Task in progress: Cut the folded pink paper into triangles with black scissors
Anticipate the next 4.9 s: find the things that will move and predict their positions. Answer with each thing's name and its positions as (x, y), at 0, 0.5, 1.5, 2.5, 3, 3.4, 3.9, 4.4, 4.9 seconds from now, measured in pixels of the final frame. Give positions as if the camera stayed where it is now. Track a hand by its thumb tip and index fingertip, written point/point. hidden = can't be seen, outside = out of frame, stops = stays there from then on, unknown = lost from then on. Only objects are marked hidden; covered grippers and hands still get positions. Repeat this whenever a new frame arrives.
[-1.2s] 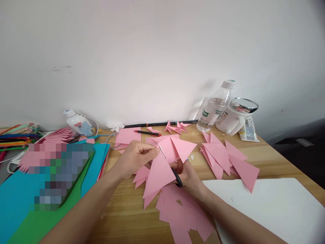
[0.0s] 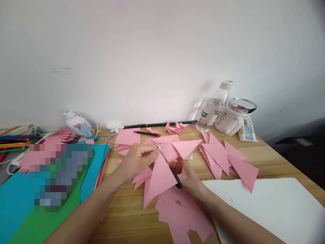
black scissors: (173, 171) (172, 172) hidden (168, 180) (164, 178) (186, 152) (190, 154) (194, 152) (189, 155)
folded pink paper: (177, 148) (177, 148) (177, 148) (180, 146) (169, 127) (160, 137) (170, 145) (172, 142) (164, 146)
pink paper triangle: (159, 178) (159, 177) (223, 165) stops
left hand: (157, 153)/(147, 162) (158, 153)/(152, 166) (205, 154)/(206, 160) (188, 153)/(190, 152) (174, 123)/(169, 131) (151, 138)/(151, 139) (167, 153)/(165, 152) (163, 151)/(164, 152) (168, 151)/(171, 156)
right hand: (164, 180)/(172, 168) (161, 181)/(176, 174) unknown

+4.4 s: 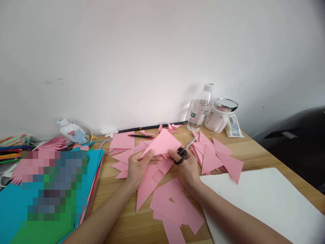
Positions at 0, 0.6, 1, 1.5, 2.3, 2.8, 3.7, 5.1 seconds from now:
black scissors: (184, 152) (178, 154) (174, 155) (161, 170) stops
folded pink paper: (162, 144) (155, 147) (150, 141) (142, 137) (145, 140) stops
left hand: (155, 152)/(156, 153) (158, 152)/(163, 157) (152, 148)/(153, 153) (145, 144)/(146, 149) (152, 152)/(152, 154) (153, 150)/(151, 150) (152, 154)/(151, 154) (152, 153)/(152, 154)
right hand: (171, 151)/(176, 151) (166, 155)/(171, 152) (161, 160)/(166, 152) (154, 180)/(152, 168) (153, 181)/(151, 169) (154, 183)/(151, 171) (153, 183)/(151, 173) (152, 181)/(152, 175)

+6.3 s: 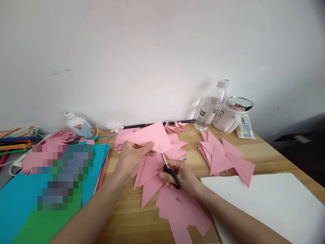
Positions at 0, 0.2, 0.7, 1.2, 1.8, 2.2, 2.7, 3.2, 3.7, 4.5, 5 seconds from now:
folded pink paper: (151, 136) (154, 140) (154, 140) (154, 141) (154, 140) (154, 140) (155, 142) (155, 143) (155, 142) (156, 145) (157, 146)
left hand: (156, 142)/(154, 144) (158, 147)/(157, 152) (159, 148)/(157, 155) (159, 149)/(157, 155) (160, 150)/(157, 156) (157, 143)/(155, 146) (158, 146)/(158, 148) (159, 146)/(158, 145) (159, 146)/(159, 146) (160, 145)/(160, 146) (163, 149)/(161, 144)
right hand: (160, 175)/(160, 173) (159, 180)/(161, 168) (160, 180)/(162, 168) (160, 177)/(162, 169) (160, 176)/(163, 170) (160, 178)/(163, 170) (161, 177)/(162, 171) (161, 175)/(167, 172) (161, 173)/(172, 173) (161, 178)/(164, 168) (162, 175)/(166, 164)

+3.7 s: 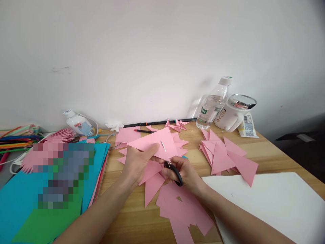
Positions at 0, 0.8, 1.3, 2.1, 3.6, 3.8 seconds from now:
folded pink paper: (155, 141) (157, 143) (158, 144) (158, 145) (161, 148) (161, 148)
left hand: (159, 144)/(159, 145) (161, 144)/(160, 144) (164, 147)/(162, 143) (163, 147)/(164, 145) (162, 147)/(164, 160) (162, 147)/(163, 160)
right hand: (161, 172)/(173, 171) (162, 177)/(165, 167) (163, 174)/(166, 163) (162, 173)/(168, 166) stops

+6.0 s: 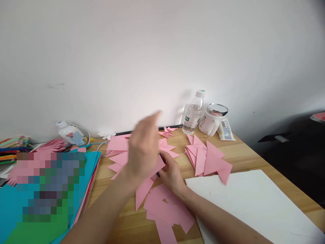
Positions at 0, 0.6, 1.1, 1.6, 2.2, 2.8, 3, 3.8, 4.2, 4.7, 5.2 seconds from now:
black scissors: (159, 169) (158, 169) (154, 171) (153, 173) (152, 177) (166, 155) (163, 158) (154, 168) stops
folded pink paper: hidden hidden hidden hidden hidden (151, 155) (151, 155) (146, 140) (147, 141) stops
left hand: (155, 131)/(160, 115) (147, 151)/(146, 132) (150, 148)/(149, 130) (149, 146)/(152, 130) (147, 142)/(155, 126) (149, 166)/(144, 152) (146, 160)/(145, 149) (141, 147)/(143, 148) (142, 148)/(141, 155) (141, 149)/(146, 151) (141, 150)/(145, 154)
right hand: (159, 165)/(157, 153) (158, 172)/(155, 160) (160, 176)/(151, 167) (157, 177)/(148, 167) (158, 180)/(145, 172) (162, 152)/(161, 151) (156, 159)/(158, 151) (147, 177)/(147, 165) (147, 178)/(146, 166) (146, 176)/(146, 169) (146, 179)/(149, 172)

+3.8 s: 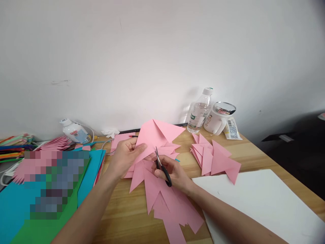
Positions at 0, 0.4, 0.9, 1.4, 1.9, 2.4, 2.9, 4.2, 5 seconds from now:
left hand: (149, 145)/(151, 146) (149, 146)/(149, 153) (149, 147)/(153, 149) (149, 148)/(153, 152) (151, 148)/(154, 154) (151, 149)/(155, 153) (151, 149)/(156, 152) (151, 149)/(155, 152) (151, 149)/(153, 156)
right hand: (155, 175)/(154, 163) (155, 176)/(153, 164) (154, 175)/(153, 167) (155, 177)/(156, 171) (156, 175)/(156, 169) (156, 175)/(155, 167) (155, 175)/(157, 171) stops

